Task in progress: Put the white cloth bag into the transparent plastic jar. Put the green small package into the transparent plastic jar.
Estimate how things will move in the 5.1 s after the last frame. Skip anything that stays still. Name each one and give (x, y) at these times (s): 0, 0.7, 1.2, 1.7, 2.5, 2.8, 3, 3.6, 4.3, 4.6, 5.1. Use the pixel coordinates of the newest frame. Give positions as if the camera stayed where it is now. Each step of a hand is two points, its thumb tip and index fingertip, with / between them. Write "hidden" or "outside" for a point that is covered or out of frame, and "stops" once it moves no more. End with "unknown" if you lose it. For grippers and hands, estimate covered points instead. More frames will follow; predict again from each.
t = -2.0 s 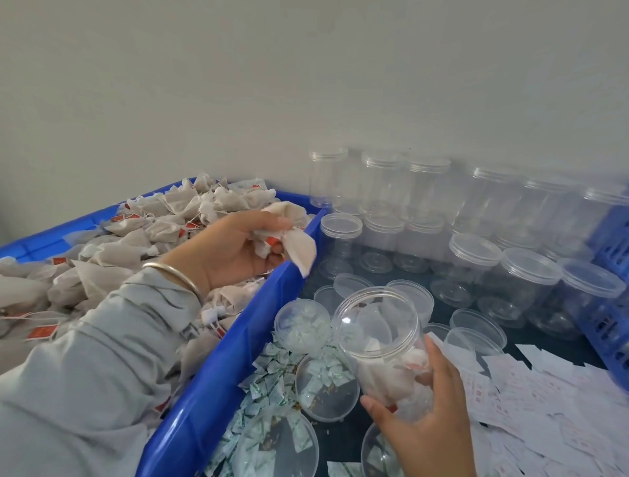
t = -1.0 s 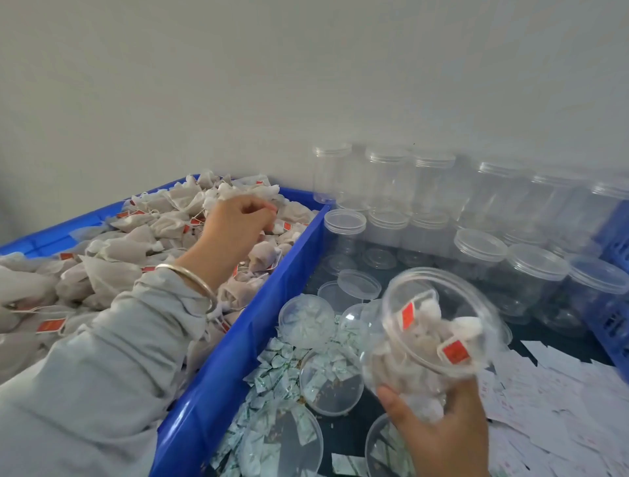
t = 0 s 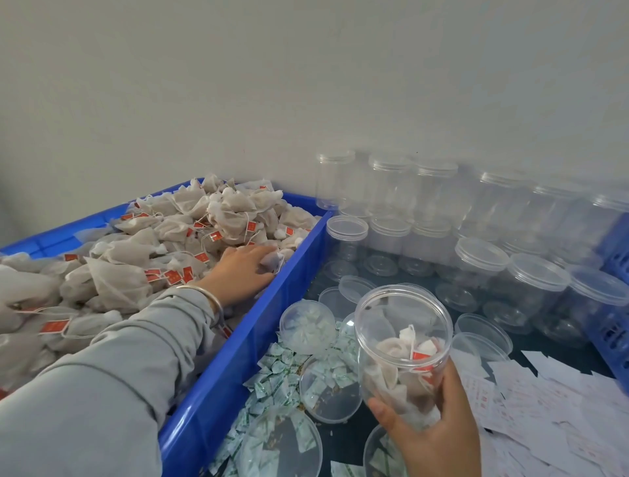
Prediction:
transparent plastic jar: (403, 354) (392, 355) (393, 357) (417, 348) (350, 280) (354, 284) (353, 287) (379, 323) (388, 322) stops
white cloth tea bag: (275, 259) (316, 236) (382, 311) (422, 338) hidden hidden hidden hidden hidden hidden hidden
small green packet: hidden hidden hidden hidden (397, 380) (397, 380) (402, 378) (416, 282) hidden hidden hidden
left hand: (275, 270)/(276, 249) (318, 231)/(311, 212) (382, 305)/(374, 295) (406, 357)/(404, 274) (380, 283)/(342, 259) (383, 289)/(349, 269) (384, 290)/(346, 252) (404, 358)/(384, 282) (415, 344)/(382, 275) stops
right hand: (363, 425)/(411, 337) (359, 425)/(408, 341) (359, 423)/(417, 339) (364, 402)/(425, 334) (397, 383)/(379, 375) (383, 392)/(377, 381) (388, 389)/(384, 371) (430, 318)/(400, 286) (506, 419)/(481, 395) (495, 425)/(485, 390) (499, 402)/(486, 420)

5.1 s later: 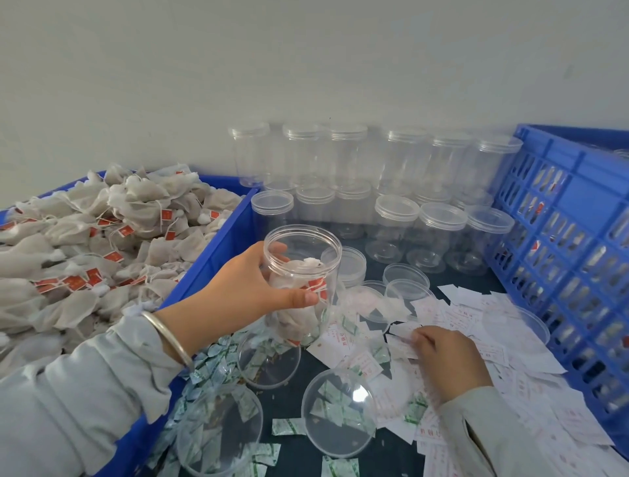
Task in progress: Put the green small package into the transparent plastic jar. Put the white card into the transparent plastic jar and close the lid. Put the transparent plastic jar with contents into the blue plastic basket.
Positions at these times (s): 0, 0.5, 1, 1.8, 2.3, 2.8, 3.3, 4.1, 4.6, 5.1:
transparent plastic jar: (301, 285) (305, 287) (302, 290) (295, 286) (378, 256) outside outside outside outside hidden
white card: (403, 334) (376, 235) (311, 282) (295, 266) (381, 247) outside outside hidden hidden hidden
left hand: (320, 299)/(295, 243) (325, 312)/(304, 250) (322, 317)/(305, 253) (324, 283)/(314, 260) (405, 317)/(378, 217) outside outside outside outside (571, 140)/(617, 140)
right hand: (416, 333)/(406, 351) (398, 242)/(390, 234) (334, 264)/(329, 254) (339, 333)/(345, 306) (385, 283)/(375, 268) outside outside outside outside outside

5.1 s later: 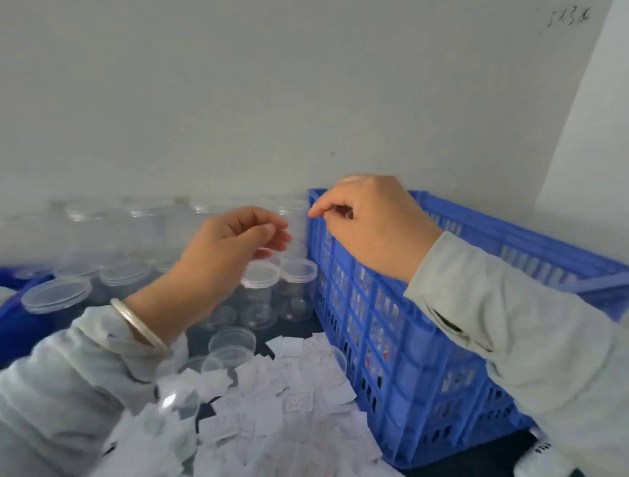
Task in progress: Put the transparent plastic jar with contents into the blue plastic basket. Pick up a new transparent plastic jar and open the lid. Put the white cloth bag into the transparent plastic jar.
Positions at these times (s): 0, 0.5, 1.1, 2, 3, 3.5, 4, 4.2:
transparent plastic jar: (215, 295) (215, 295) (211, 295) (104, 433) (192, 348) (191, 349) (58, 409) outside
clear plastic jar lid: (214, 274) (214, 274) (209, 267) (76, 403) (22, 399) outside stops
left hand: (268, 226)/(285, 228) outside/(8, 390) (1, 390)/(16, 392) (52, 467)/(64, 346) outside/(40, 405) outside outside outside
right hand: (330, 209)/(304, 214) (215, 315)/(205, 308) (183, 282)/(224, 258) outside/(99, 388) (185, 392)/(208, 333) (173, 401)/(208, 332) outside/(57, 391) outside/(9, 428)

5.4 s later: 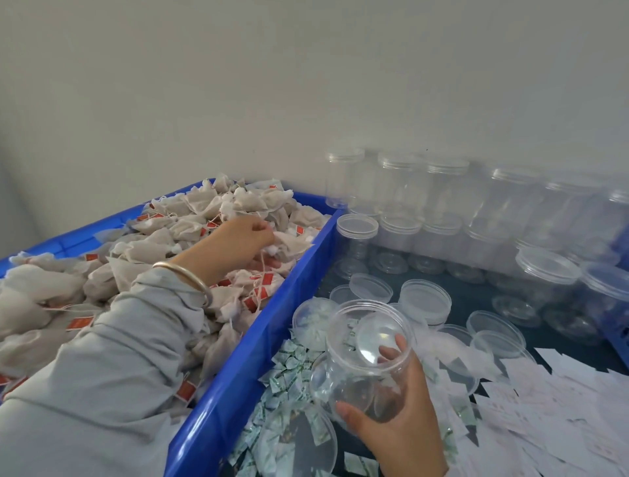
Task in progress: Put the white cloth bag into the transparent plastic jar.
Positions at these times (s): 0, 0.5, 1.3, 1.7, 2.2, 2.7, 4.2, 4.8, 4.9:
transparent plastic jar: (368, 366) (345, 366) (355, 367) (355, 367) (353, 367) (355, 372) (360, 365) (355, 367) (355, 366)
white cloth tea bag: (274, 253) (337, 368) (366, 397) (367, 398) (363, 397) (364, 399) hidden hidden hidden
white cloth tea bag: hidden hidden hidden (268, 261) (284, 247) (351, 333) (367, 380) stops
left hand: (274, 237)/(276, 240) (344, 282)/(343, 282) (267, 299)/(260, 291) (271, 246)/(268, 262) (268, 194)/(276, 216) (348, 250)/(341, 275) (256, 281)/(252, 280) (255, 287)/(233, 292) (249, 283)/(231, 284)

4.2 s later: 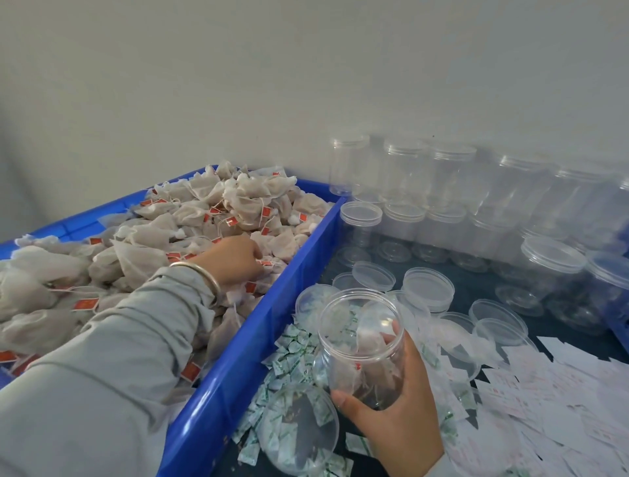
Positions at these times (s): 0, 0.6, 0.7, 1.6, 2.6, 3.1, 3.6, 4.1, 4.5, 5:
white cloth tea bag: hidden (238, 288) (236, 285) (355, 271) (366, 353) (363, 353) (362, 352) hidden hidden hidden
white cloth tea bag: hidden hidden hidden hidden hidden (259, 257) (338, 265) (358, 341) (377, 382) (377, 383)
left hand: (258, 267)/(255, 266) (257, 273)/(236, 277) (251, 269)/(234, 270) (346, 260)/(353, 258) (258, 283)/(257, 264) (250, 242)/(254, 250) (331, 249)/(334, 250) (360, 297)/(372, 292) (250, 234)/(258, 232) (238, 290)/(236, 273)

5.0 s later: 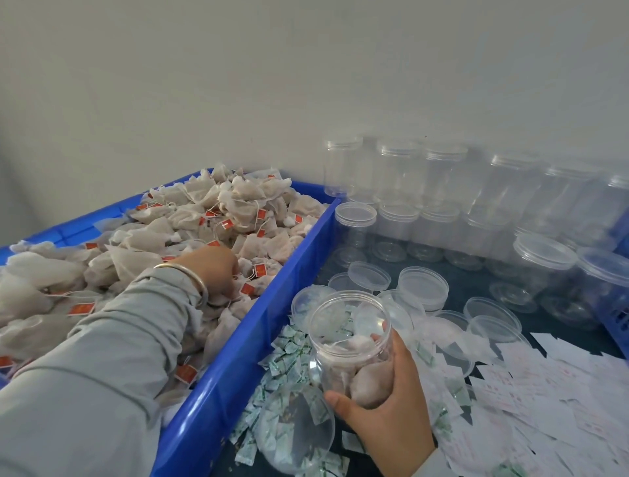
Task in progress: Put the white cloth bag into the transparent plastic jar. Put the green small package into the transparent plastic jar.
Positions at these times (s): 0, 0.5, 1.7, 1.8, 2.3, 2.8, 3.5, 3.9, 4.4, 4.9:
transparent plastic jar: (352, 349) (351, 350) (389, 333) (387, 327) (375, 306) (376, 315) (403, 326) (399, 324) (420, 318) (450, 337)
white cloth tea bag: (371, 382) (369, 383) (389, 374) (389, 366) (385, 343) (385, 351) hidden hidden hidden hidden
white cloth tea bag: hidden (258, 243) (391, 319) (390, 311) (375, 296) (379, 302) (406, 311) (404, 313) (424, 305) (451, 319)
small green packet: hidden hidden hidden hidden (443, 424) (444, 423) (442, 275) hidden hidden hidden
left hand: (234, 292)/(232, 275) (269, 221)/(263, 236) (401, 367)/(401, 287) (399, 353)/(399, 279) (401, 316)/(382, 256) (405, 326)/(387, 264) (433, 361)/(414, 275) (436, 363)/(414, 276) (460, 343)/(420, 266) (492, 355)/(448, 281)
right hand: (321, 410)/(371, 319) (318, 408)/(369, 327) (344, 376)/(399, 302) (363, 359)/(398, 298) (459, 364)/(440, 355) (435, 415)/(442, 416) (466, 284)/(455, 269) (426, 286)/(425, 273) (580, 460)/(563, 434) (493, 398)/(489, 376)

